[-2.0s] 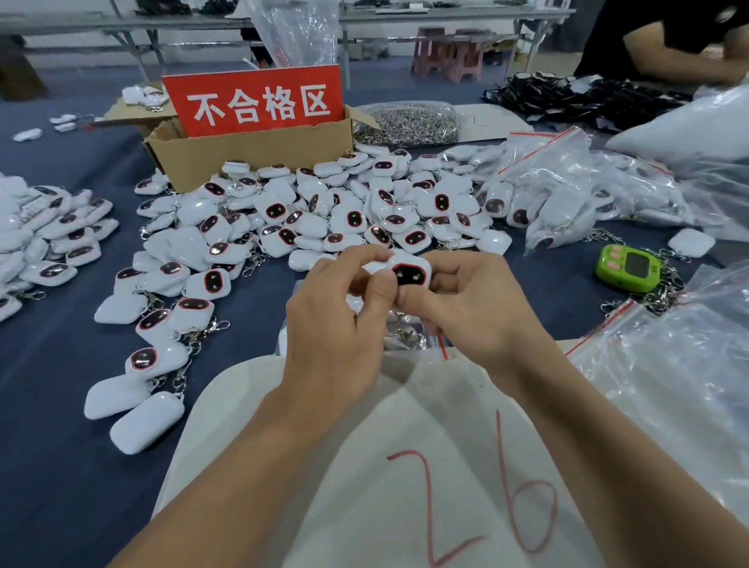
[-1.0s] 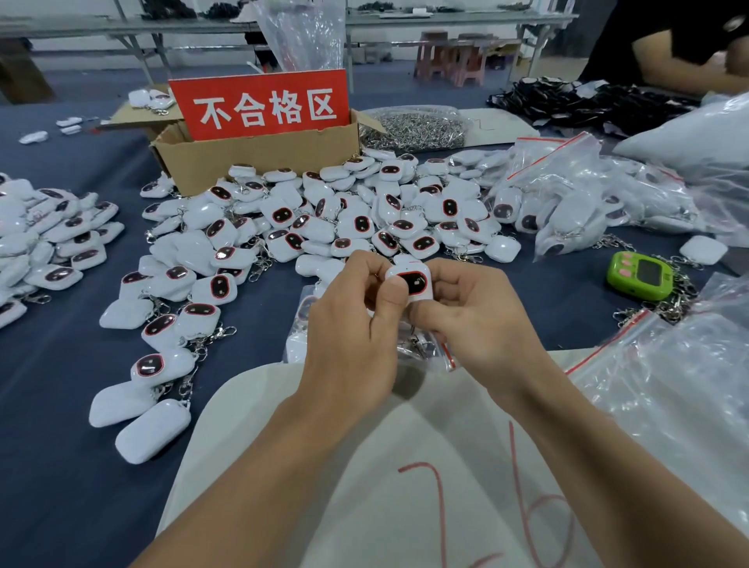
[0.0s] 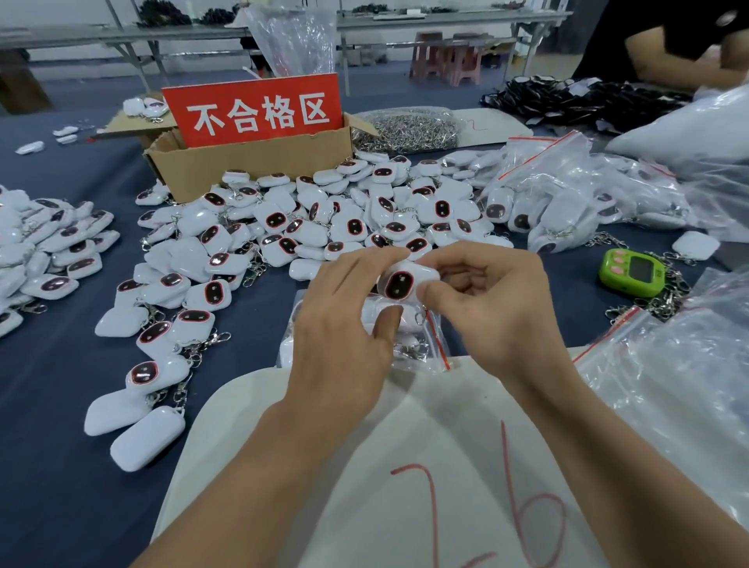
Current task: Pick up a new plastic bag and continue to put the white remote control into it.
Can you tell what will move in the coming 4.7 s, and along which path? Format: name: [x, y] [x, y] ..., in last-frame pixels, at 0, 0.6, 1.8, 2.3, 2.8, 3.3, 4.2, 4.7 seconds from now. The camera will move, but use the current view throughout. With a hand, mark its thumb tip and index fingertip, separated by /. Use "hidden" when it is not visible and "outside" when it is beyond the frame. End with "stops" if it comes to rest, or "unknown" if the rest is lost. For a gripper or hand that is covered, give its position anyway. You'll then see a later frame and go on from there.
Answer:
clear zip bag with red seal: [374, 328] [388, 327] [343, 323] [347, 323] [374, 343] stops
white keychain remote control: [407, 283] [450, 270] hidden hidden hidden hidden hidden hidden
white keychain remote control: hidden hidden hidden [407, 268] [467, 288] [435, 272] [407, 284] [402, 286]
left hand: [388, 308]/[396, 259] [428, 300]/[383, 345] [409, 300]/[410, 316] [413, 332]/[403, 353] [396, 313]/[396, 275] [408, 309]/[398, 242] [393, 279]/[407, 272] [387, 274]/[399, 267]
right hand: [420, 287]/[414, 271] [459, 265]/[477, 289] [416, 330]/[413, 340] [449, 294]/[396, 265] [469, 294]/[463, 269] [447, 289]/[419, 255] [419, 284]/[404, 277] [398, 299]/[398, 292]

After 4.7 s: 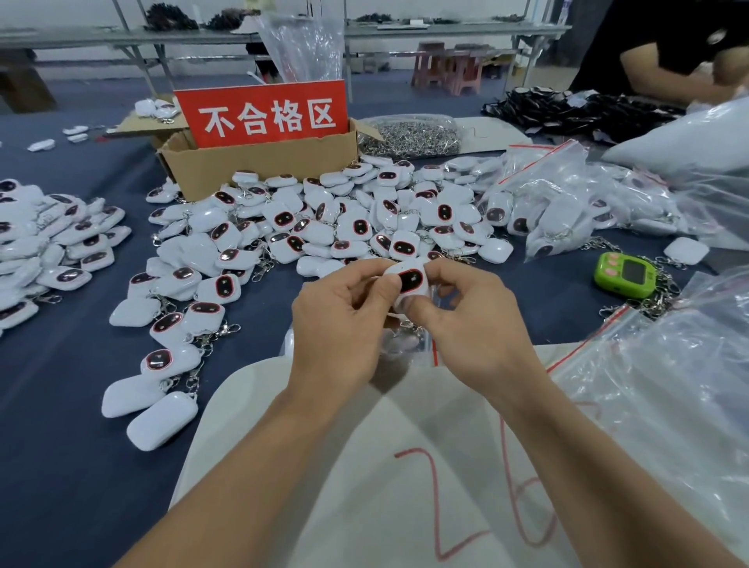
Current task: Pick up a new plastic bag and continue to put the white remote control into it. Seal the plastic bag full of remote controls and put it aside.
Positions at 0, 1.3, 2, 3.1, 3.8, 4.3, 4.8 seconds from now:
clear zip bag with red seal: [386, 334] [386, 334] [386, 334] [395, 280] [406, 291] [415, 280] [417, 288]
left hand: [393, 269]/[404, 263] [396, 308]/[413, 245] [393, 264]/[405, 301] [371, 250]/[367, 296] [364, 213]/[381, 245] [385, 261]/[366, 224] [367, 255]/[358, 249]
right hand: [402, 294]/[402, 287] [421, 274]/[413, 256] [437, 262]/[439, 300] [421, 310]/[391, 258] [420, 293]/[442, 273] [462, 246]/[462, 249] [464, 242]/[465, 277]

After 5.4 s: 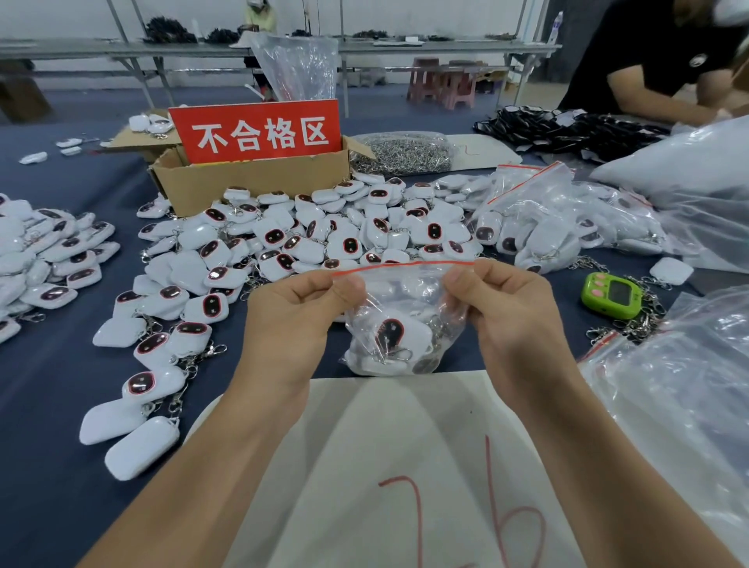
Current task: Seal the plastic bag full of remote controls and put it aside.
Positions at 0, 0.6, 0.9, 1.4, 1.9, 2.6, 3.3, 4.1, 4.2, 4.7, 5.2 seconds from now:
clear zip bag with red seal: [400, 320] [398, 324] [395, 324] [397, 327] [396, 329] [395, 338] [398, 343] [398, 320] [398, 319] [394, 322] [498, 281]
left hand: [357, 279]/[362, 286] [373, 289]/[378, 281] [360, 280]/[367, 282] [389, 290]/[385, 272] [387, 293]/[386, 277] [393, 306]/[393, 294] [395, 312]/[399, 299] [354, 273]/[370, 281] [346, 272]/[369, 282] [332, 256]/[367, 278] [485, 289]/[489, 278]
right hand: [450, 272]/[449, 305] [435, 278]/[431, 291] [426, 285]/[421, 288] [424, 282]/[422, 287] [416, 282]/[418, 295] [404, 303]/[409, 306] [399, 308]/[404, 311] [444, 276]/[440, 297] [444, 275]/[434, 291] [395, 364]/[376, 312] [517, 268]/[521, 257]

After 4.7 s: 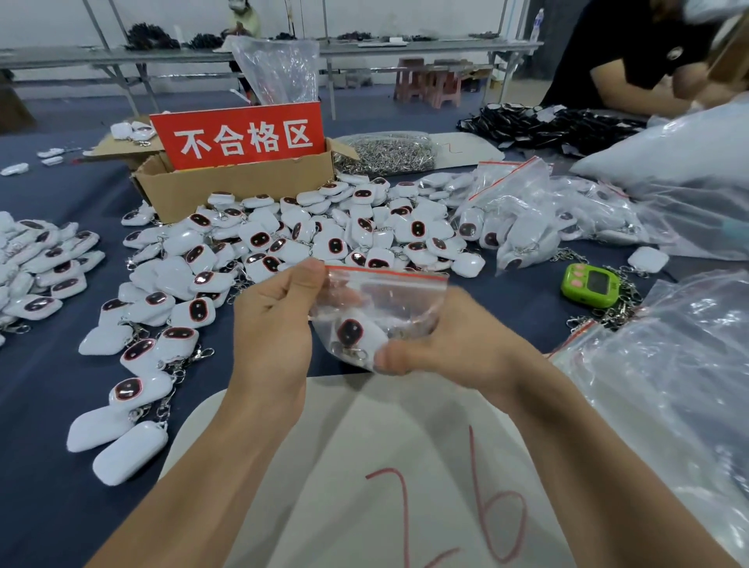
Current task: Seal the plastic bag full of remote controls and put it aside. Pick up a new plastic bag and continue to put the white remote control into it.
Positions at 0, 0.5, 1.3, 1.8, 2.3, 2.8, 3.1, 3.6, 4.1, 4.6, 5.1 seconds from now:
clear zip bag with red seal: [377, 319] [479, 275] [514, 272] stops
clear zip bag with red seal: hidden [576, 417] [563, 436] [474, 338] [328, 271] [311, 285] [273, 316] [258, 331] [247, 325] [218, 340] [218, 340]
white keychain remote control: hidden hidden hidden hidden hidden hidden hidden [354, 284] [409, 304] [388, 307] [379, 308]
left hand: [313, 256]/[348, 276] [466, 283]/[469, 272] [491, 359]/[514, 358] [378, 302]/[393, 304] [301, 290]/[278, 236] [286, 316]/[319, 257] [365, 366]/[386, 257] [334, 345]/[333, 257] [319, 365]/[296, 250] [378, 309]/[389, 280] [372, 310]/[388, 280]
right hand: [378, 359]/[358, 310] [496, 261]/[500, 251] [530, 400]/[530, 384] [406, 329]/[374, 300] [374, 306]/[362, 290] [362, 305]/[344, 308] [363, 320]/[352, 334] [371, 290]/[361, 281] [406, 314]/[401, 291] [382, 341]/[373, 312] [391, 307]/[372, 307]

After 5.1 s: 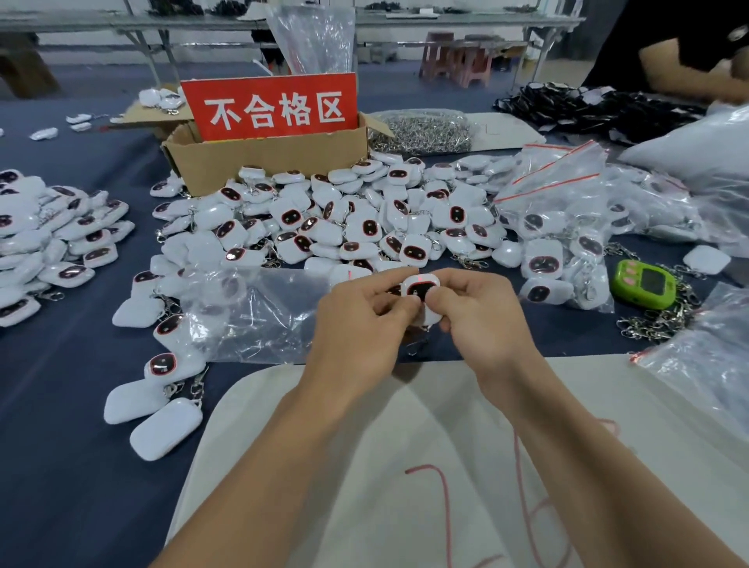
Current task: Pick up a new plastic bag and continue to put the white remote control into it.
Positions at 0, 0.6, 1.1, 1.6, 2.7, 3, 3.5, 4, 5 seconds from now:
clear zip bag with red seal: [258, 314] [258, 314] [258, 314] [258, 314] [250, 313] [306, 302] [333, 265] [337, 300] [325, 301]
white keychain remote control: [421, 296] [414, 296] [420, 290] [427, 289] [442, 293] [400, 284] [346, 303] [294, 323] [288, 326]
white keychain remote control: hidden hidden hidden hidden [394, 293] [394, 293] [394, 293] [404, 293] [426, 294]
left hand: [415, 298]/[436, 267] [404, 282]/[428, 276] [409, 289]/[424, 273] [407, 295]/[416, 276] [346, 300]/[305, 240] [369, 284]/[374, 253] [299, 242]/[311, 216] [411, 300]/[413, 303] [419, 300]/[429, 278]
right hand: [432, 295]/[412, 295] [420, 295]/[401, 291] [414, 317]/[407, 288] [439, 293]/[429, 278] [450, 261]/[461, 305] [411, 297]/[403, 296] [442, 285]/[421, 240] [436, 314]/[425, 296] [431, 296]/[418, 286]

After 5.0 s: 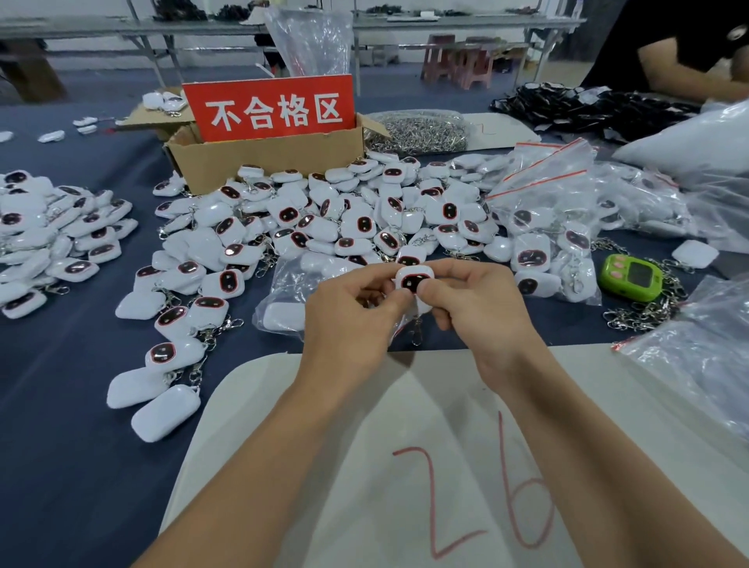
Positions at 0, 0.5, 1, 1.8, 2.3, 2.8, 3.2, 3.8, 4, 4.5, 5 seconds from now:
clear zip bag with red seal: [322, 295] [322, 295] [322, 295] [322, 295] [322, 295] [325, 290] [329, 285] [335, 291] [339, 292] [339, 287] [333, 289]
white keychain remote control: [414, 285] [405, 287] [415, 277] [430, 283] [417, 275] [419, 286] [377, 286] [322, 287] stops
white keychain remote control: hidden hidden hidden hidden hidden hidden hidden [432, 299] [457, 299] [447, 293] [423, 281]
left hand: [408, 290]/[417, 269] [399, 281]/[385, 305] [411, 268]/[421, 269] [398, 285]/[412, 249] [392, 270]/[391, 295] [382, 296]/[394, 269] [379, 279]/[401, 230] [426, 307]/[409, 253] [423, 323]/[411, 285] [426, 296]/[421, 260] [409, 277]/[426, 258]
right hand: [420, 288]/[408, 277] [413, 300]/[395, 284] [413, 286]/[405, 289] [434, 279]/[423, 269] [423, 273]/[412, 276] [422, 271]/[431, 299] [418, 304]/[374, 295] [426, 309]/[412, 304] [456, 313]/[442, 294] [432, 275]/[463, 283] [427, 289]/[434, 272]

